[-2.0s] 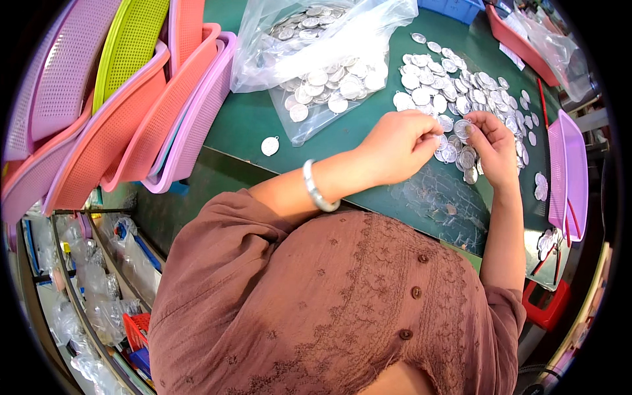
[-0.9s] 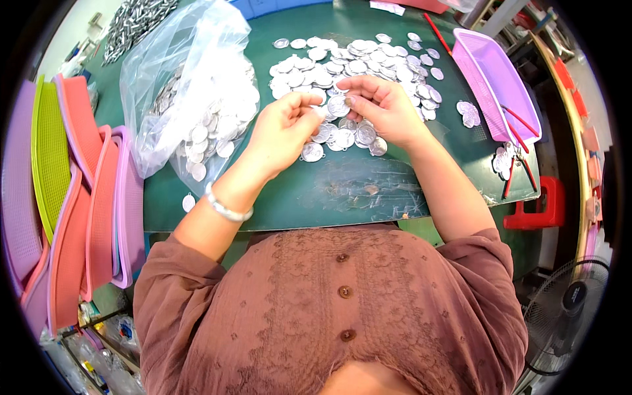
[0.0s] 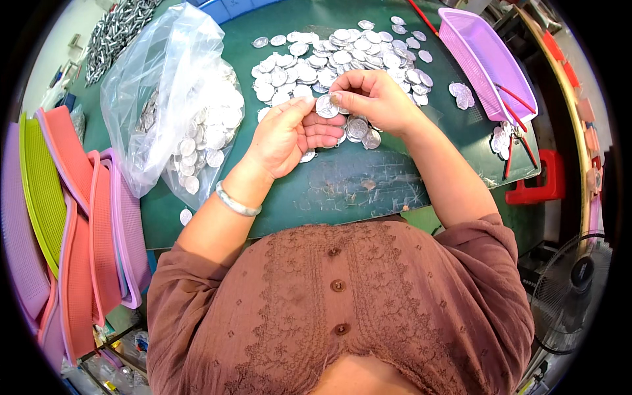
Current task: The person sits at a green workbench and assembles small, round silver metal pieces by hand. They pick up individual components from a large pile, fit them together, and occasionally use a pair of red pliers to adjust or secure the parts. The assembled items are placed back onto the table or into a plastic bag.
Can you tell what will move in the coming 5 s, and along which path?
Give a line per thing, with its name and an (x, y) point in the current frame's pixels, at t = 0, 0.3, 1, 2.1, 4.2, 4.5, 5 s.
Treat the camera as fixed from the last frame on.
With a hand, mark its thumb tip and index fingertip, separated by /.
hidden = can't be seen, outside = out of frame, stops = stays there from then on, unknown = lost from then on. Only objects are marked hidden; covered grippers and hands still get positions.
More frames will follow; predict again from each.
round silver medallion: (327, 107) (325, 104) (324, 103) (298, 120) (302, 127) (308, 134) (305, 128)
left hand: (309, 97)/(324, 106) (309, 101)/(323, 103) (309, 101)/(323, 97) (296, 95)/(309, 102) (311, 102)/(318, 106) (312, 101)/(328, 115) (311, 100)/(322, 104)
right hand: (335, 98)/(330, 96) (338, 93)/(327, 95) (343, 98)/(328, 93) (354, 87)/(351, 67) (336, 101)/(329, 90) (334, 101)/(327, 95) (341, 95)/(329, 92)

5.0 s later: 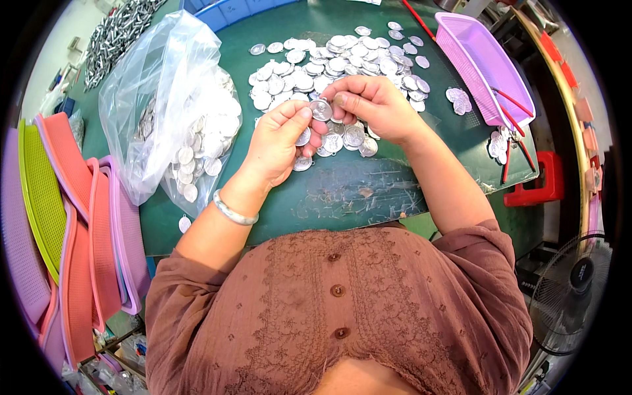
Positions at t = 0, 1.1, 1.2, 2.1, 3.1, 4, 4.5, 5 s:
left hand: (308, 108)/(319, 112) (307, 110)/(319, 110) (306, 110)/(319, 109) (307, 110)/(319, 102) (308, 111)/(311, 113) (307, 111)/(312, 110) (308, 111)/(316, 101) (306, 111)/(315, 97)
right hand: (337, 103)/(326, 100) (326, 125)/(325, 116) (325, 127)/(325, 117) (331, 111)/(330, 108) (331, 116)/(322, 101) (331, 113)/(327, 106) stops

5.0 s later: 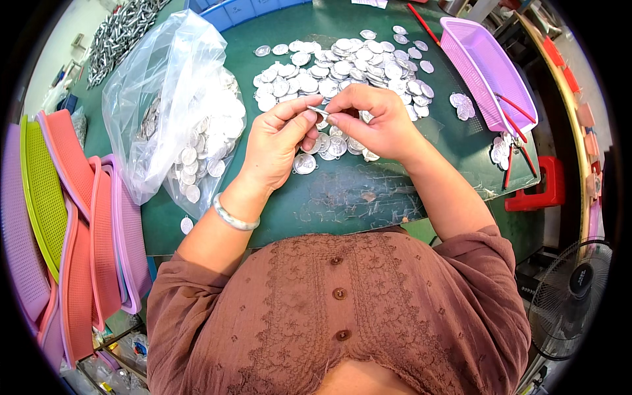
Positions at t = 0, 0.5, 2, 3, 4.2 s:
round silver medallion: hidden (300, 132) (306, 150) hidden hidden
left hand: (311, 114)/(320, 100) (304, 111)/(321, 96) (322, 124)/(326, 131) (318, 119)/(326, 114) (317, 121)/(324, 117)

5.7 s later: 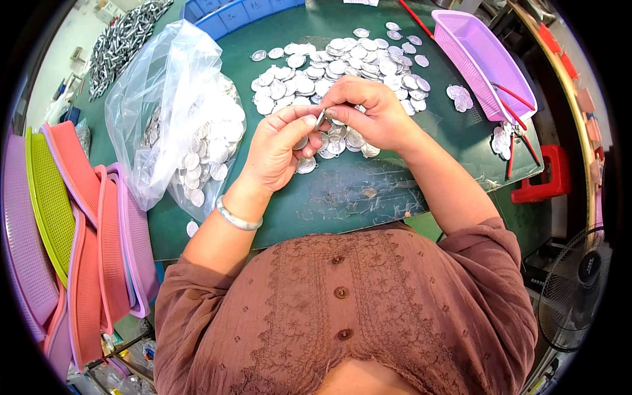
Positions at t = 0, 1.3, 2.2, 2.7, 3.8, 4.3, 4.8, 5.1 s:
round silver medallion: (300, 142) (289, 165) (275, 204) (279, 195) (284, 189) hidden hidden hidden
round silver medallion: (321, 118) (314, 128) (307, 159) (309, 159) (313, 161) (316, 162) (318, 169) (317, 177)
left hand: (310, 117)/(321, 110) (295, 128)/(305, 123) (283, 169)/(291, 169) (282, 161)/(291, 169) (288, 156)/(297, 162) (294, 156)/(301, 161) (302, 166)/(306, 167) (302, 168)/(308, 174)
right hand: (332, 112)/(326, 109) (323, 150)/(312, 119) (309, 177)/(302, 147) (307, 179)/(306, 148) (310, 180)/(319, 152) (311, 179)/(321, 151) (316, 184)/(326, 157) (323, 189)/(327, 159)

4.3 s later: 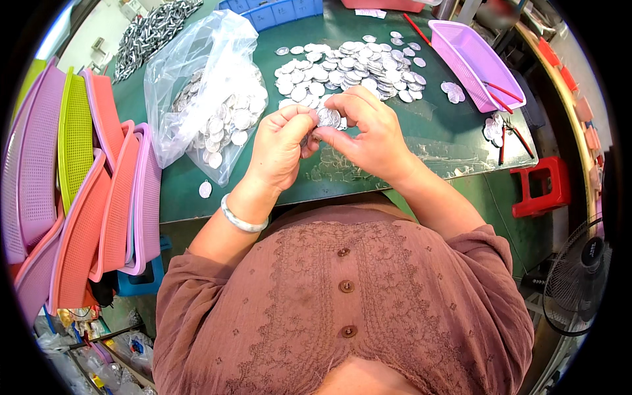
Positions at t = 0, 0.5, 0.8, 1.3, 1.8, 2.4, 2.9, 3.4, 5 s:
round silver medallion: (328, 118) (329, 125) (328, 134) (324, 143) (324, 146) (323, 149) (319, 152) (316, 151) (303, 147)
left hand: (310, 113)/(316, 118) (317, 121)/(319, 124) (316, 125)/(320, 132) (318, 128)/(321, 139) stops
right hand: (323, 132)/(332, 108) (327, 139)/(336, 115) (332, 145)/(337, 118) (332, 159)/(334, 133) (334, 161)/(334, 138) (332, 162)/(335, 138) (329, 166)/(330, 142) (331, 163)/(326, 142) (338, 147)/(333, 142)

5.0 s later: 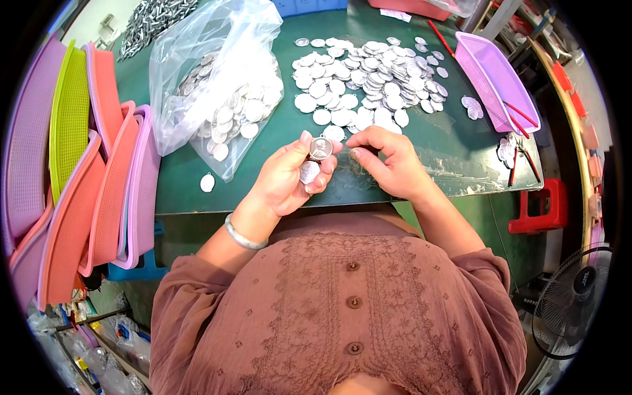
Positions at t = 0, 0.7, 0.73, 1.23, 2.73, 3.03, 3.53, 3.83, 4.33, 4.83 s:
round silver medallion: (309, 172) (307, 169) (308, 170) (296, 164) (309, 171) (311, 173) hidden hidden hidden hidden
round silver medallion: (320, 148) (317, 144) (318, 144) (297, 157) hidden hidden hidden hidden hidden hidden
round silver medallion: (334, 133) (334, 133) (334, 133) (334, 133) (335, 141) (335, 142) (338, 143) (328, 145) (347, 142) (344, 140)
left hand: (302, 131)/(335, 148) (301, 129)/(332, 142) (301, 128)/(333, 142) (305, 137)/(308, 137) (321, 142)/(326, 146) (320, 141)/(328, 146) (330, 144)/(335, 149) (325, 140)/(327, 148) (346, 143)/(348, 145) (346, 140)/(346, 145)
right hand: (357, 153)/(352, 146) (357, 158)/(353, 152) (357, 158)/(353, 152) (359, 144)/(358, 138) (350, 141)/(345, 142) (352, 140)/(346, 142) (349, 150)/(345, 151) (450, 146)/(453, 139) (505, 168)/(525, 144) (518, 174)/(532, 150)

